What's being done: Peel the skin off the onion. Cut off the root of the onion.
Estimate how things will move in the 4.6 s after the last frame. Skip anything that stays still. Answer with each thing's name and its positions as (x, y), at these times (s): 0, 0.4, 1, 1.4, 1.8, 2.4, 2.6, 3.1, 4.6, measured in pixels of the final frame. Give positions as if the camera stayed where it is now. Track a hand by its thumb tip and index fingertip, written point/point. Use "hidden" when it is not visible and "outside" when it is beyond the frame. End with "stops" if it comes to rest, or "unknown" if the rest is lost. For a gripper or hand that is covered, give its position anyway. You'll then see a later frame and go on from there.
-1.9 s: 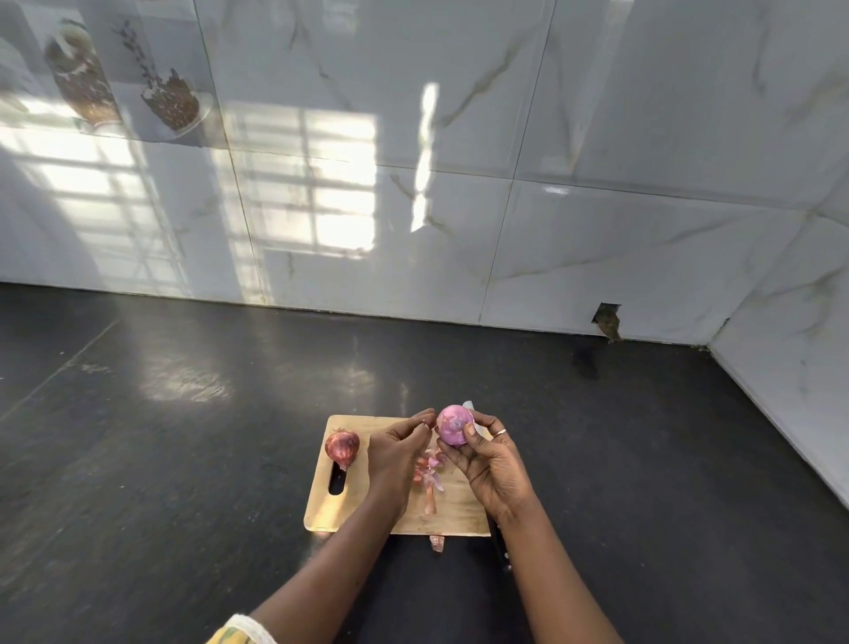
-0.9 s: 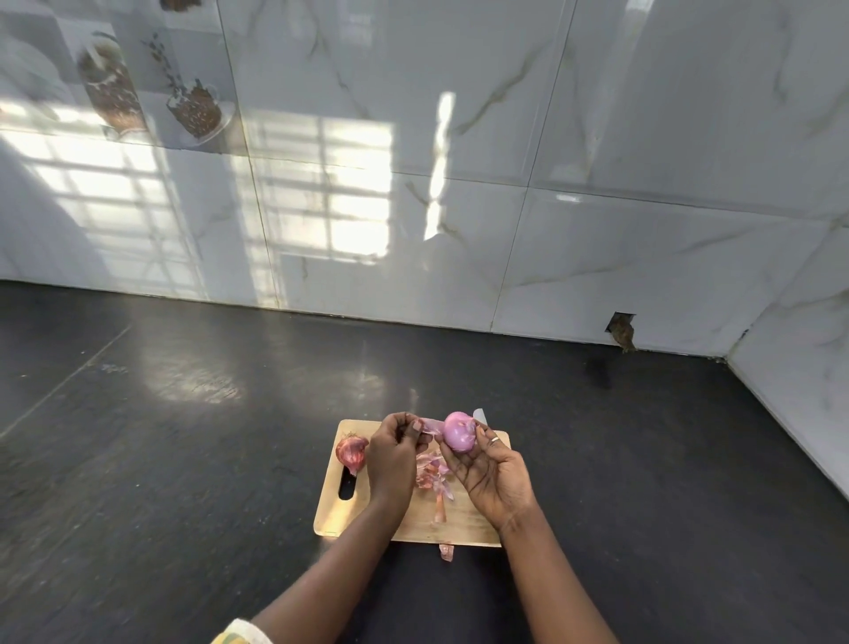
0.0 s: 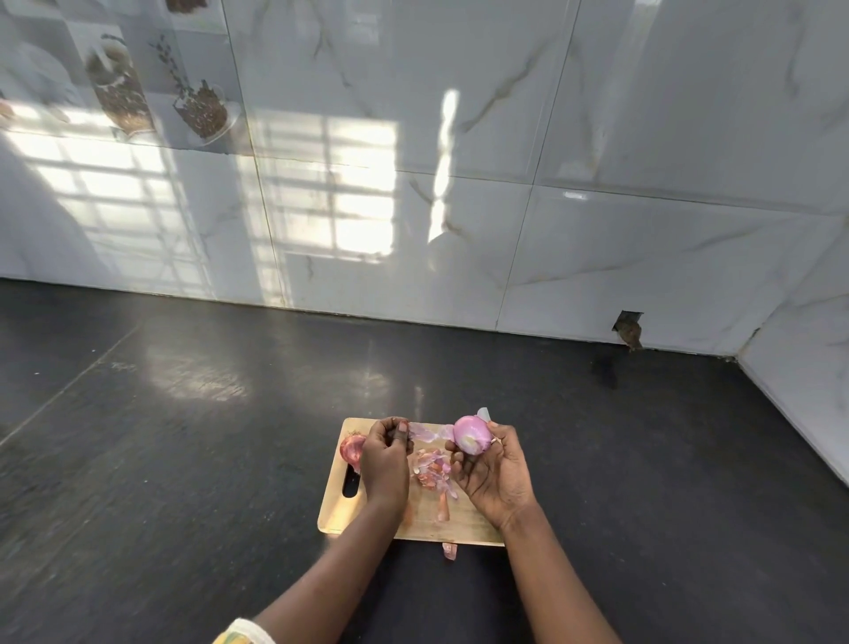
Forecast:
peeled purple onion: (472, 434) (474, 439) (476, 438) (470, 456) (488, 456) (479, 445) (473, 450) (485, 465) (475, 471)
pale translucent onion peel: hidden (453, 437) (443, 433) (425, 436) (402, 429) (404, 441) (405, 446) (406, 458) (406, 458)
left hand: (401, 422)/(407, 422) (409, 413)/(424, 411) (429, 433)/(433, 437) (403, 430)/(409, 423) (382, 425)/(390, 415) (425, 427)/(427, 408) (444, 437)/(445, 417) (479, 461)/(476, 442) (475, 576)/(468, 518)
right hand: (482, 422)/(451, 432) (474, 419)/(458, 424) (479, 432)/(461, 424) (459, 444)/(458, 442) (473, 432)/(466, 437) (482, 439)/(467, 422) (470, 444)/(463, 424) (463, 482)/(471, 443) (467, 460)/(482, 452)

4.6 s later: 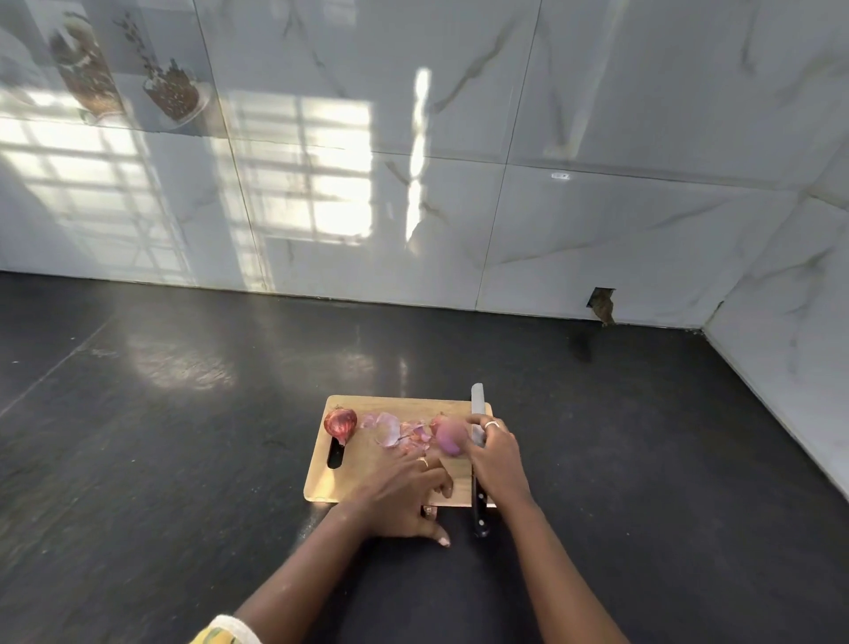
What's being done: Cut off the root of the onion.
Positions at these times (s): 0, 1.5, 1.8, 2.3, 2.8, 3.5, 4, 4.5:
peeled purple onion: (451, 436) (470, 423) stops
dark red onion: (341, 424) hidden (348, 417) (337, 411) (344, 416) (438, 432) stops
black-handled knife: (478, 459) (476, 409) (487, 404) (416, 409) (394, 406) (483, 420) (486, 439) (470, 450)
pale translucent onion peel: (386, 429) (386, 429) (386, 429) (386, 429) (363, 427) stops
pile of onion skin scraps: (415, 437) (415, 437) (415, 437) (404, 438) (394, 438) (381, 437) stops
small onion skin scrap: (430, 513) (387, 477) (387, 477) (387, 477) hidden hidden hidden hidden
left hand: (454, 533)/(447, 482) (367, 419)/(363, 389) (352, 426)/(351, 395) (346, 408)/(337, 391) (346, 410)/(343, 395) (439, 449)/(439, 403) (432, 447)/(439, 394) (444, 436)/(433, 410)
right hand: (445, 429)/(461, 422) (445, 442)/(469, 414) (450, 431)/(484, 407) (416, 431)/(412, 435) (370, 416)/(376, 409) (462, 441)/(462, 438) (464, 467)/(457, 446) (460, 461)/(458, 465)

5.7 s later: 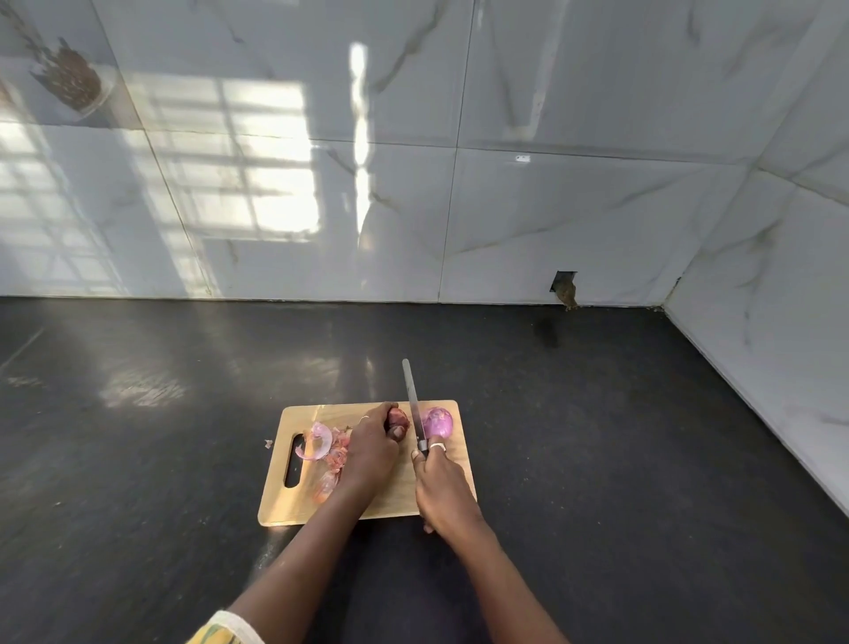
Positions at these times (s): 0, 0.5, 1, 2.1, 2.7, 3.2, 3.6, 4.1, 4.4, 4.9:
dark red onion: (397, 424) (393, 421) (393, 420) (396, 417) (397, 415) (392, 406) (387, 399) (390, 429) (389, 426) (384, 424)
black-handled knife: (421, 438) (410, 433) (410, 434) (412, 424) (409, 450) (410, 449) (413, 454) (413, 445) (413, 445) (402, 442)
left hand: (392, 430)/(398, 407) (390, 431)/(397, 410) (394, 432)/(399, 409) (390, 427)/(398, 408) (393, 416)/(398, 404) (391, 410)/(382, 421) (393, 404)/(389, 390) (391, 444)/(389, 413) (388, 427)/(388, 401) (380, 422)/(385, 412)
right hand: (415, 447)/(415, 452) (414, 454)/(407, 456) (422, 479)/(414, 457) (430, 474)/(418, 442) (419, 478)/(409, 468) (422, 483)/(419, 465) (428, 481)/(418, 465) (409, 457)/(414, 468) (405, 448)/(410, 468) (406, 461)/(406, 460)

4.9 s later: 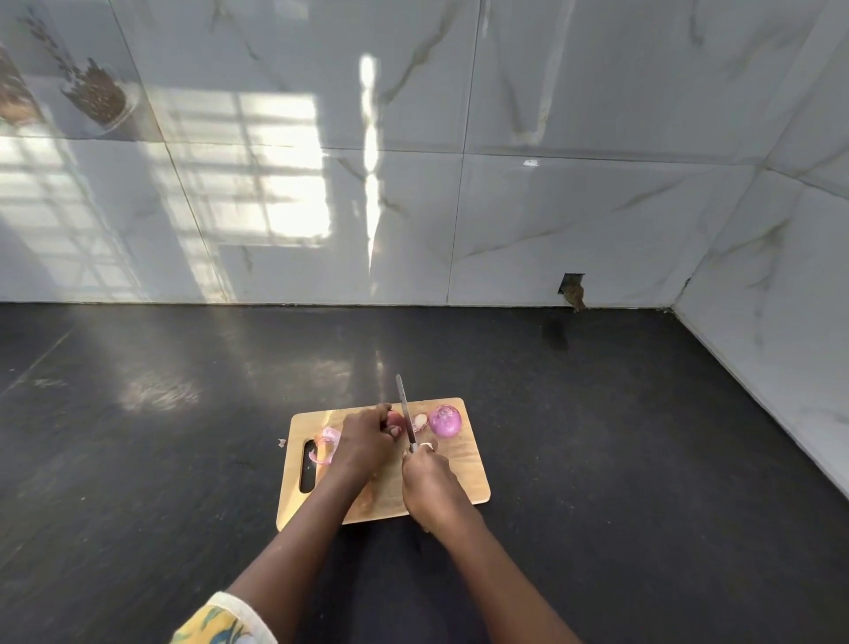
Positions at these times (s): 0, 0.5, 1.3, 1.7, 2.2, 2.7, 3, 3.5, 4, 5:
black-handled knife: (413, 441) (414, 440) (416, 455) (412, 446) (427, 446) (411, 442) (405, 441) (401, 425) (398, 409) (404, 449)
right hand: (416, 459)/(416, 459) (424, 469)/(419, 454) (417, 473)/(408, 472) (414, 479)/(413, 458) (420, 453)/(418, 461) (420, 461)/(413, 456) (412, 458)/(409, 451) (401, 451)/(404, 438) (398, 436)/(398, 429) (406, 467)/(408, 450)

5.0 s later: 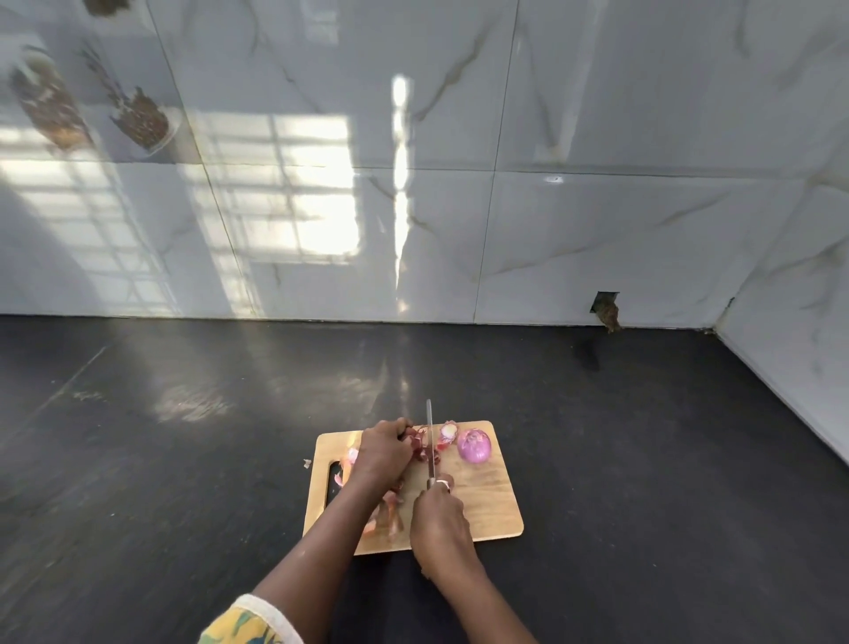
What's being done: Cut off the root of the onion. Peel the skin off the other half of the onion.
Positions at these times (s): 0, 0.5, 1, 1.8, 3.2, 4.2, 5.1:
dark red onion: (414, 441) (416, 441) (422, 443) (392, 409) (399, 437) (409, 440) (420, 439)
black-handled knife: (432, 475) (432, 482) (437, 482) (439, 488) (460, 463) (457, 466) (428, 412)
left hand: (405, 435)/(415, 433) (408, 433)/(409, 416) (423, 452)/(431, 425) (401, 404)/(401, 399) (403, 419)/(408, 423) (403, 422)/(414, 420) (404, 424)/(422, 421)
right hand: (435, 495)/(436, 477) (444, 506)/(435, 488) (453, 520)/(446, 490) (456, 508)/(452, 489) (475, 487)/(466, 475) (466, 484)/(462, 460) (406, 466)/(420, 441)

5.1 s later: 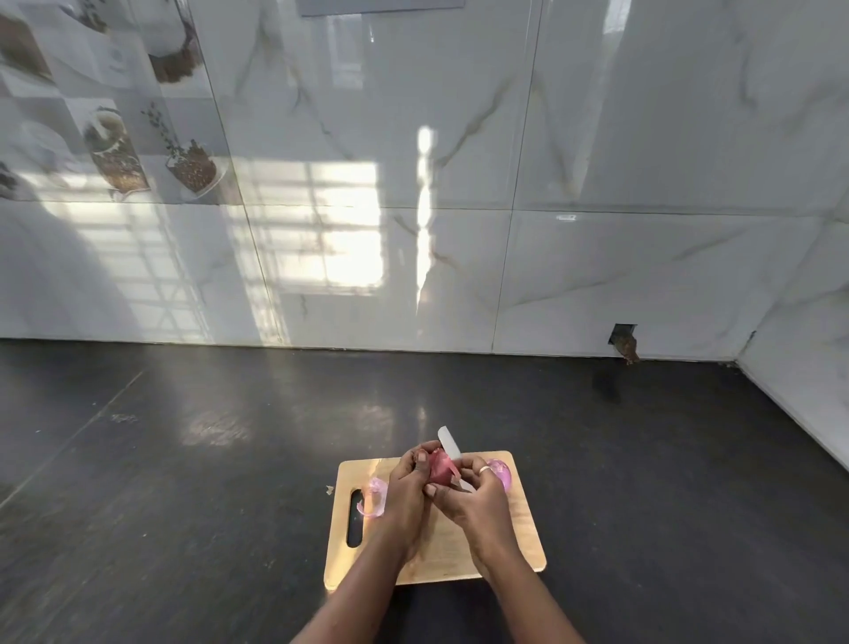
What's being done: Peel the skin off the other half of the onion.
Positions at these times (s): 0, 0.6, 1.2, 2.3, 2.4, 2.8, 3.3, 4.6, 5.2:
dark red onion: (442, 467) (448, 476) (462, 472) (464, 474) (464, 473) (465, 475) (466, 472) (460, 466) (458, 474)
red outer onion skin: (435, 465) (417, 457) hidden (438, 517) stops
left hand: (425, 453)/(443, 449) (401, 446)/(420, 443) (436, 466)/(434, 451) (437, 476)/(449, 455) (440, 472)/(450, 453) (450, 479)/(458, 454) (442, 466)/(452, 451) (441, 466)/(443, 446) (434, 475)/(441, 455)
right hand: (428, 495)/(442, 470) (440, 502)/(453, 465) (455, 488)/(466, 462) (453, 496)/(462, 464) (451, 496)/(461, 463) (441, 504)/(463, 458) (453, 484)/(466, 459) (468, 465)/(460, 451) (454, 469)/(450, 455)

